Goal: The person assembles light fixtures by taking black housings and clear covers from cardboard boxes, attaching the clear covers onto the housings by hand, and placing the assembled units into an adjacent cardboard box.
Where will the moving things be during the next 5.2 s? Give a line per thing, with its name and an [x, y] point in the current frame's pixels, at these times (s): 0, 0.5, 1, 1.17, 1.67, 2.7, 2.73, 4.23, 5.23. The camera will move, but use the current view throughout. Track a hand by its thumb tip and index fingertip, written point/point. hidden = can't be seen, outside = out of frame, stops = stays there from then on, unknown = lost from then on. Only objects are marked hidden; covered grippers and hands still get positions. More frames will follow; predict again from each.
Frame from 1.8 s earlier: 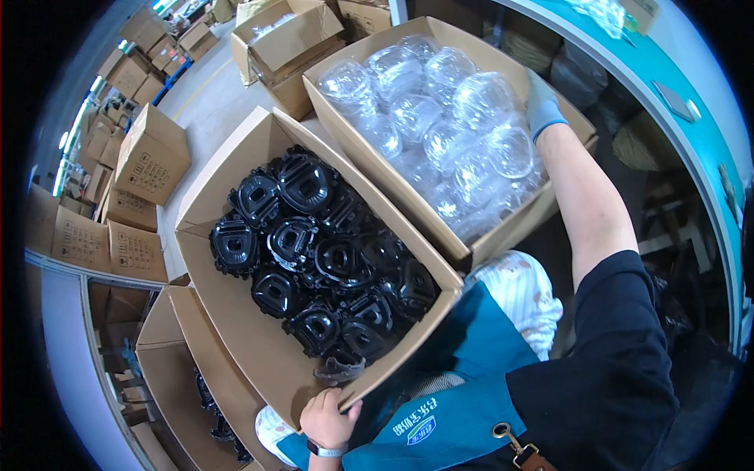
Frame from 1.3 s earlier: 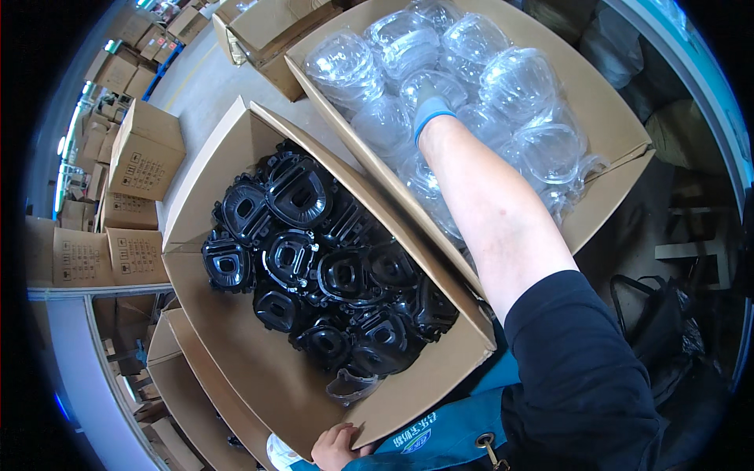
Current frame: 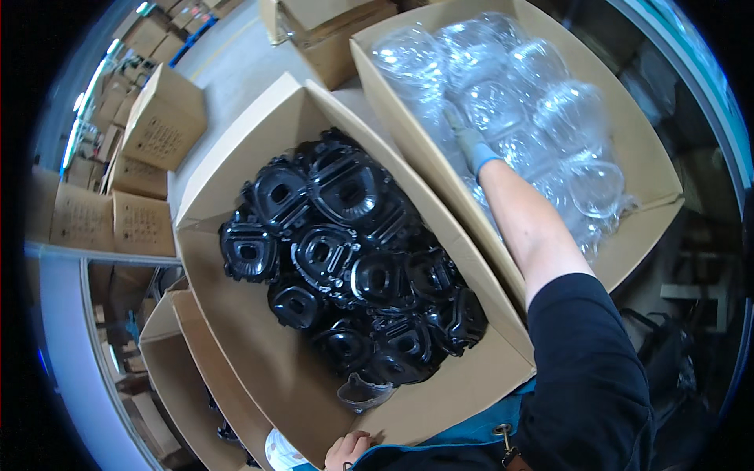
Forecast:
stack of clear plastic covers: [437, 125] [437, 125] [436, 122] [435, 123] [437, 122] [541, 106] [542, 137] [393, 340] [393, 340]
black plastic housing: [296, 303] [296, 303] [296, 303] [296, 303] [296, 303] [296, 303] [296, 303] [303, 283] outside
clear plastic cover: hidden hidden hidden hidden hidden hidden hidden [393, 269] outside
left hand: [382, 451]/[379, 438] [375, 446]/[374, 434] [368, 447]/[371, 436] [367, 446]/[369, 435] [368, 449]/[369, 436] [387, 456]/[377, 438] [390, 462]/[380, 437] [306, 290]/[297, 298] [272, 465]/[250, 404]
right hand: [452, 123]/[449, 111] [453, 119]/[447, 124] [454, 106]/[447, 124] [456, 107]/[450, 128] [447, 110]/[440, 118] [616, 84]/[561, 60] [639, 105]/[578, 72] [399, 294]/[406, 227] outside

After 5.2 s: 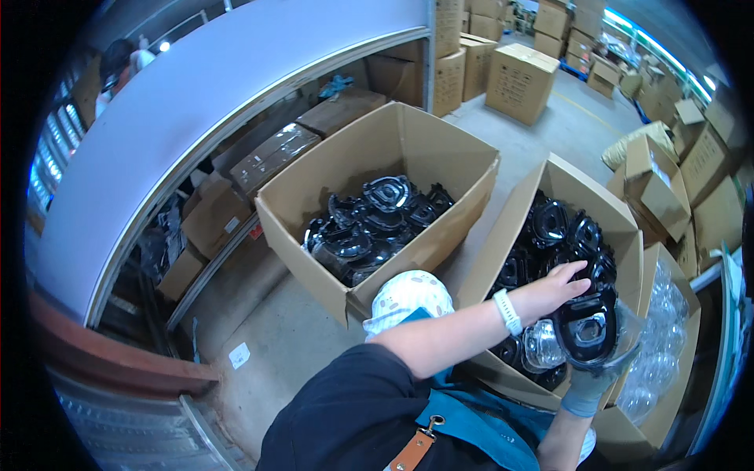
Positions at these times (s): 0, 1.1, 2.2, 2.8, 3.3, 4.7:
black plastic housing: [588, 326] [580, 319] [591, 324] [538, 309] [554, 311] [383, 156]
clear plastic cover: [607, 338] [586, 332] [589, 320] [523, 319] [541, 322] [384, 157]
left hand: [585, 288]/[588, 266] [568, 347]/[577, 296] [560, 320]/[568, 308] [511, 267]/[531, 286] [526, 271]/[537, 292] [382, 158]/[369, 156]
right hand: [586, 325]/[619, 305] [598, 335]/[609, 312] [592, 339]/[608, 320] [550, 342]/[553, 344] [576, 329]/[576, 324] [545, 343]/[570, 324]

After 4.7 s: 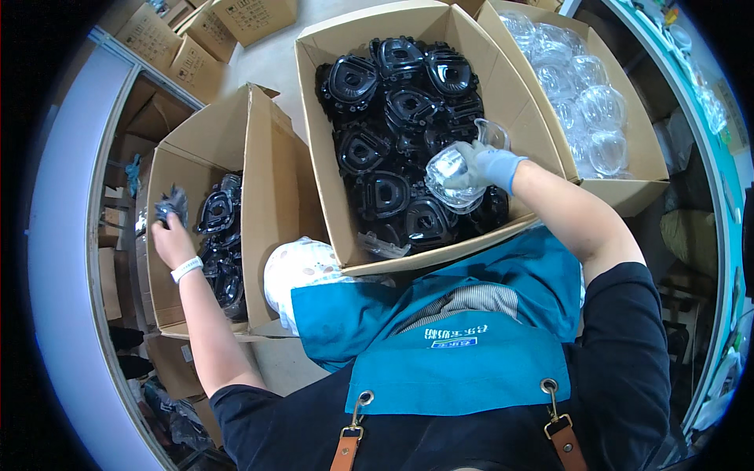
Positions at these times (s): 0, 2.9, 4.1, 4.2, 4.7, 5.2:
left hand: [168, 214]/[165, 222] [604, 429]/[609, 405] [613, 434]/[633, 419] [612, 433]/[633, 418] [607, 445]/[626, 421] [595, 444]/[614, 410]
right hand: [448, 184]/[459, 143] [454, 121]/[461, 101] [454, 126]/[462, 105] stops

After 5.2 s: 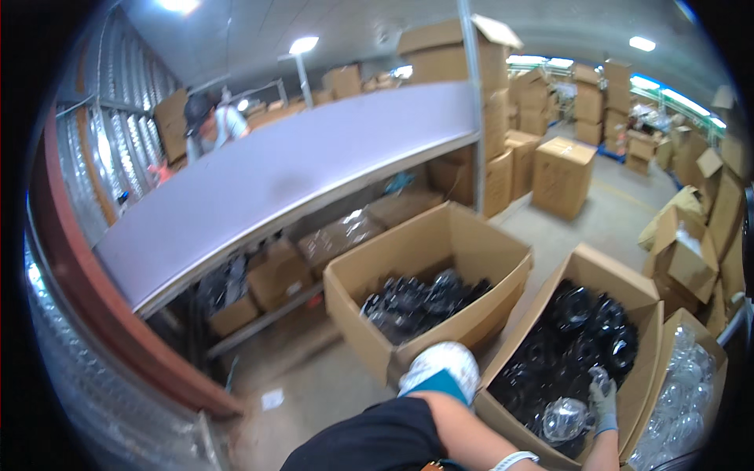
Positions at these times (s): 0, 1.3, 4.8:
left hand: outside [593, 459]/[616, 451] unknown

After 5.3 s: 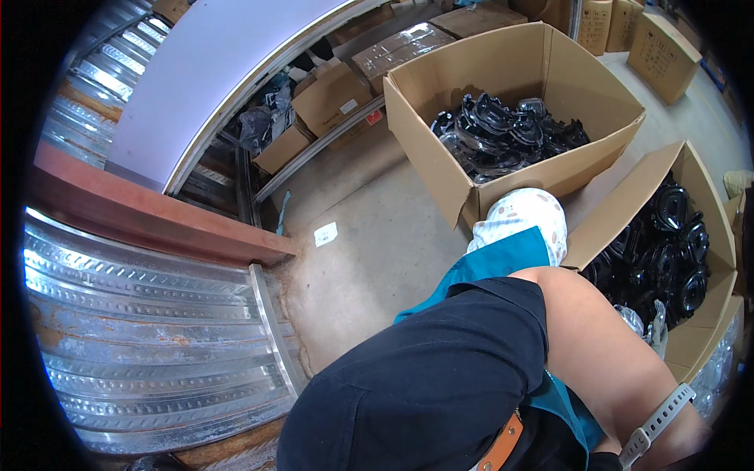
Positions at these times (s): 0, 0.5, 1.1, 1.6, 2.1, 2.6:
clear plastic cover: [659, 318] [666, 338] [677, 373] [677, 379] [670, 367] [651, 367]
right hand: [657, 320]/[659, 306] [683, 330]/[688, 317] [670, 404]/[684, 377] [658, 367]/[675, 356] [652, 359]/[675, 349] [643, 360]/[673, 348]

